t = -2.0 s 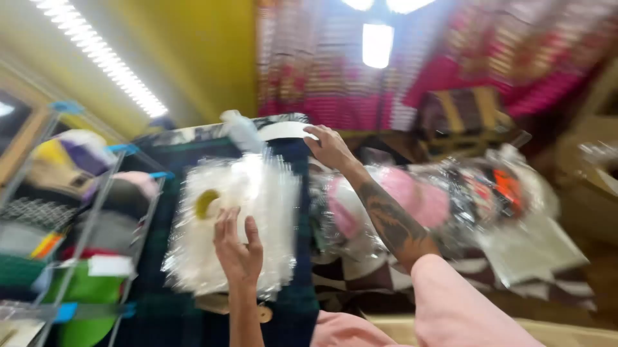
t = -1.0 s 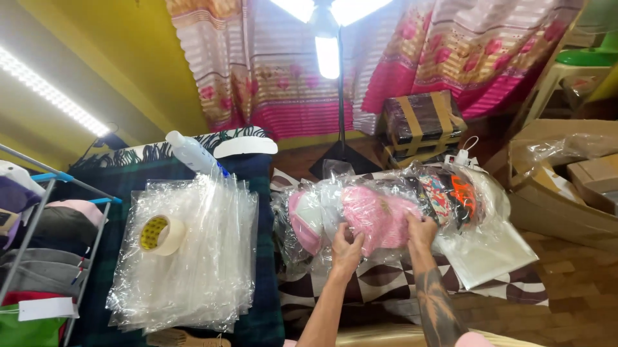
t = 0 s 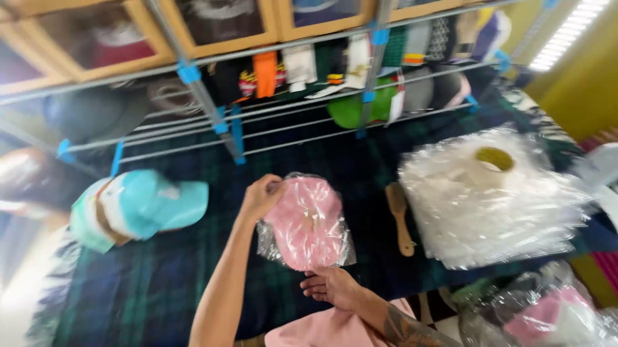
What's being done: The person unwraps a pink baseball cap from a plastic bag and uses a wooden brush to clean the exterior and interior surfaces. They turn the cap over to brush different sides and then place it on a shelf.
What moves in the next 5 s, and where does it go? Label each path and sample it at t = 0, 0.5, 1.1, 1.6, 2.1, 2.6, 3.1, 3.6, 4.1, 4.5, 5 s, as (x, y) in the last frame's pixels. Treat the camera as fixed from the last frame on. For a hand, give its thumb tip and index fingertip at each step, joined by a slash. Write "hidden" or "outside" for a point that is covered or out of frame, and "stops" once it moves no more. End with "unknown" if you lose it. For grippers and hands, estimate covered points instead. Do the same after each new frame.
pink baseball cap: (307, 220) (285, 236) (270, 235) (260, 202) (242, 191) (242, 191) (242, 191) (278, 209) (263, 209) (279, 213) (277, 199)
clear plastic bag: (306, 227) (280, 244) (277, 265) (266, 229) (263, 215) (267, 218) (270, 215) (297, 226) (302, 236) (207, 247) (101, 270)
left hand: (286, 186)/(283, 183) (248, 216)/(252, 216) (290, 339)/outside (262, 205)/(235, 196) (293, 256)/(285, 235) (267, 233)/(272, 224) (279, 225)/(280, 224) (335, 257)/(329, 232) (219, 201)/(220, 204) (89, 275)/(97, 277) outside
right hand: (313, 265)/(304, 275) (320, 238)/(323, 238) (352, 263)/(352, 270) (301, 213)/(302, 201) (296, 224)/(304, 216) (316, 233)/(314, 230) (294, 237)/(290, 221) (322, 236)/(325, 231) (314, 221)/(310, 213) (326, 198)/(322, 192) (312, 223)/(310, 210)

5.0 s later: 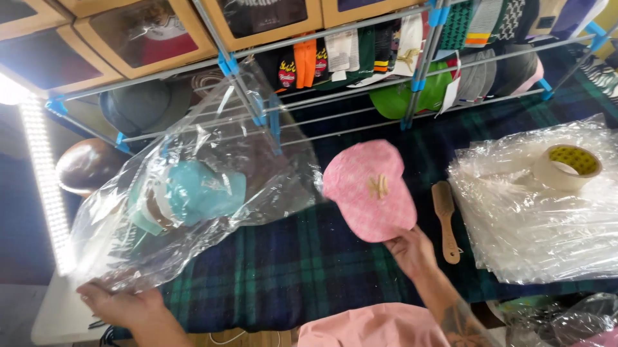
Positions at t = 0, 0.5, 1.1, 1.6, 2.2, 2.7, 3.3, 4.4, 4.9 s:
pink baseball cap: (370, 190) (351, 208) (351, 208) (351, 208) (351, 208) (342, 189) (308, 162) (338, 193) (343, 190)
clear plastic bag: (198, 188) (313, 177) (400, 181) (498, 134) (462, 135) stops
wooden brush: (445, 220) (445, 220) (445, 220) (445, 220) (445, 220) (434, 199) (407, 212) (317, 201) (310, 181)
left hand: (78, 292)/(86, 286) (200, 244)/(205, 232) (352, 276)/(349, 267) (352, 227)/(353, 242) (352, 232)/(332, 232) (349, 208)/(350, 199) (285, 175)/(289, 173) (291, 219)/(316, 189) (308, 196)/(321, 188)
right hand: (395, 228)/(397, 214) (419, 231)/(400, 213) (471, 161)/(468, 161) (577, 132)/(610, 120) (429, 227)/(449, 227) (445, 234)/(453, 227) (439, 240)/(438, 231) (393, 221)/(393, 216) (419, 201)/(406, 209)

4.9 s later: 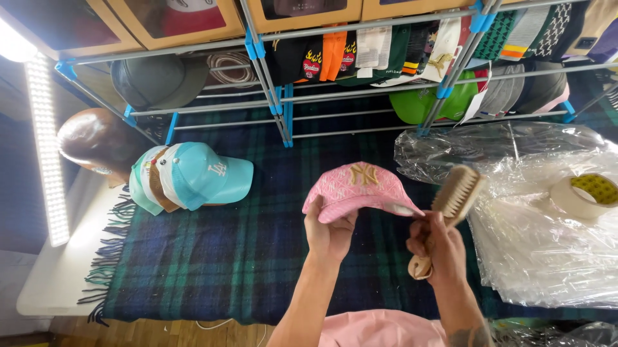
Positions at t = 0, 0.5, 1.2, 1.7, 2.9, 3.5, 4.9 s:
pink baseball cap: (361, 193) (375, 195) (324, 177) (344, 184) (337, 203) (337, 189) (353, 168)
wooden brush: (448, 214) (444, 183) (354, 218) (403, 195) (372, 197) (375, 185) (403, 122)
left hand: (321, 194)/(334, 187) (319, 200)/(334, 198) (300, 191)/(317, 173) (302, 190)/(321, 173) (300, 198)/(321, 196) (298, 185)/(324, 178) (311, 161)/(342, 164)
right hand: (437, 212)/(421, 219) (410, 183)/(421, 209) (359, 240)/(355, 216) (400, 216)/(399, 201) (374, 216)/(369, 195) (374, 214)/(376, 189) (394, 191)/(397, 165)

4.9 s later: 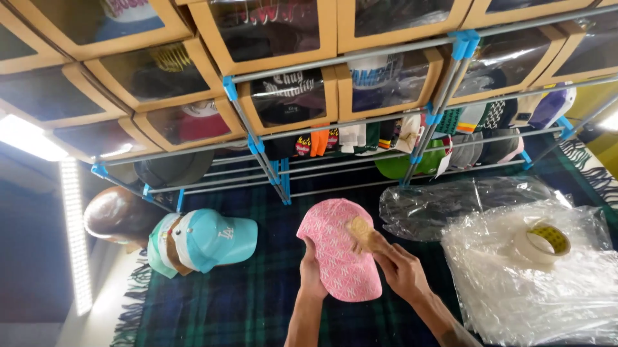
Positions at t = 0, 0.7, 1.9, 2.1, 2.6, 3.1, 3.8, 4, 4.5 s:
pink baseball cap: (339, 248) (329, 233) (337, 225) (331, 223) (326, 225) (332, 222) (327, 222) (308, 223) (323, 232)
wooden brush: (367, 237) (353, 232) (355, 238) (371, 210) (364, 217) (329, 231) (320, 236) (361, 238) (343, 207)
left hand: (306, 236)/(331, 234) (296, 227)/(318, 228) (319, 241)/(332, 225) (324, 242)/(330, 220) (323, 244)/(329, 226) (319, 243)/(337, 227) (302, 240)/(319, 228) (267, 242)/(289, 211) (296, 247)/(310, 229)
right hand: (376, 257)/(376, 235) (369, 249)/(360, 237) (368, 247)/(368, 222) (378, 226)/(381, 203) (373, 233)/(378, 212) (336, 247)/(337, 224) (335, 251)/(329, 226) (368, 252)/(372, 228) (358, 218)/(349, 200)

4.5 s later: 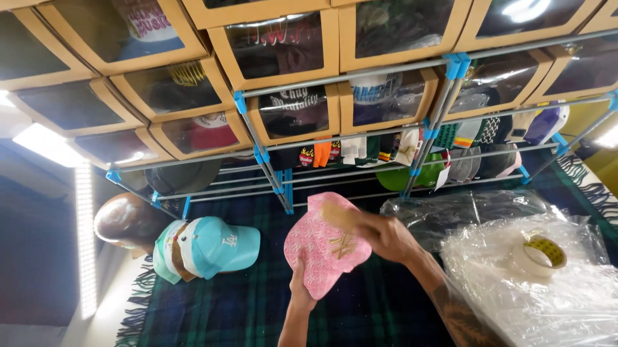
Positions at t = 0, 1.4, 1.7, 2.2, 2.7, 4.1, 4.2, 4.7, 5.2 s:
pink baseball cap: (325, 243) (344, 245) (343, 242) (342, 235) (341, 236) (315, 232) (319, 235) (320, 226) (305, 231)
wooden brush: (345, 219) (365, 233) (346, 236) (370, 222) (332, 239) (385, 232) (373, 242) (331, 261) (388, 225)
left hand: (299, 257)/(312, 240) (367, 291)/(325, 251) (334, 272)/(317, 244) (332, 268)/(335, 266) (330, 269)/(331, 281) (303, 259)/(294, 243) (311, 258)/(300, 240) (303, 252)/(305, 239) (288, 255)/(286, 242)
right hand: (359, 229)/(351, 212) (352, 244)/(351, 234) (343, 249)/(343, 222) (376, 240)/(380, 216) (344, 254)/(337, 227) (372, 245)/(387, 222) (358, 258)/(371, 231) (341, 279)/(336, 258) (380, 237)/(397, 216)

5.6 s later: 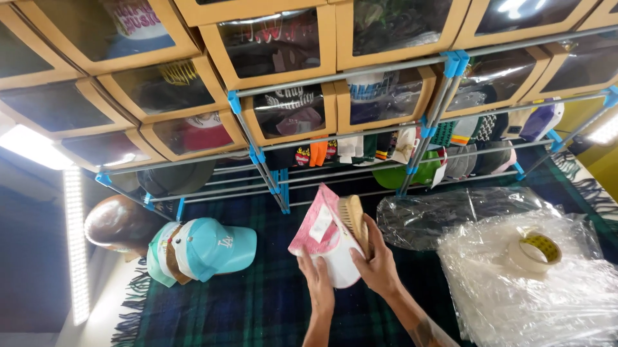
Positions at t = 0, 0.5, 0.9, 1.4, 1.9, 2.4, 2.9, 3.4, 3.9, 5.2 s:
pink baseball cap: (325, 236) (311, 232) (324, 244) (318, 245) (317, 241) (315, 245) (330, 243) (311, 239) (332, 240) (323, 245)
wooden brush: (355, 226) (315, 253) (345, 222) (372, 220) (323, 265) (362, 209) (345, 248) (377, 245) (371, 261) (377, 273)
left hand: (317, 259)/(300, 244) (280, 250)/(304, 232) (319, 257)/(322, 237) (284, 255)/(301, 242) (288, 252)/(309, 243) (291, 259)/(303, 244) (301, 253)/(319, 240) (273, 254)/(293, 241) (302, 252)/(311, 238) (268, 212)/(278, 209)
right hand: (353, 250)/(365, 216) (327, 285)/(320, 241) (355, 243)/(352, 220) (377, 235)/(381, 212) (343, 275)/(330, 264) (371, 224)/(370, 202) (362, 265)/(352, 246) (384, 255)/(386, 237) (367, 270)/(367, 254) (398, 270)/(380, 258)

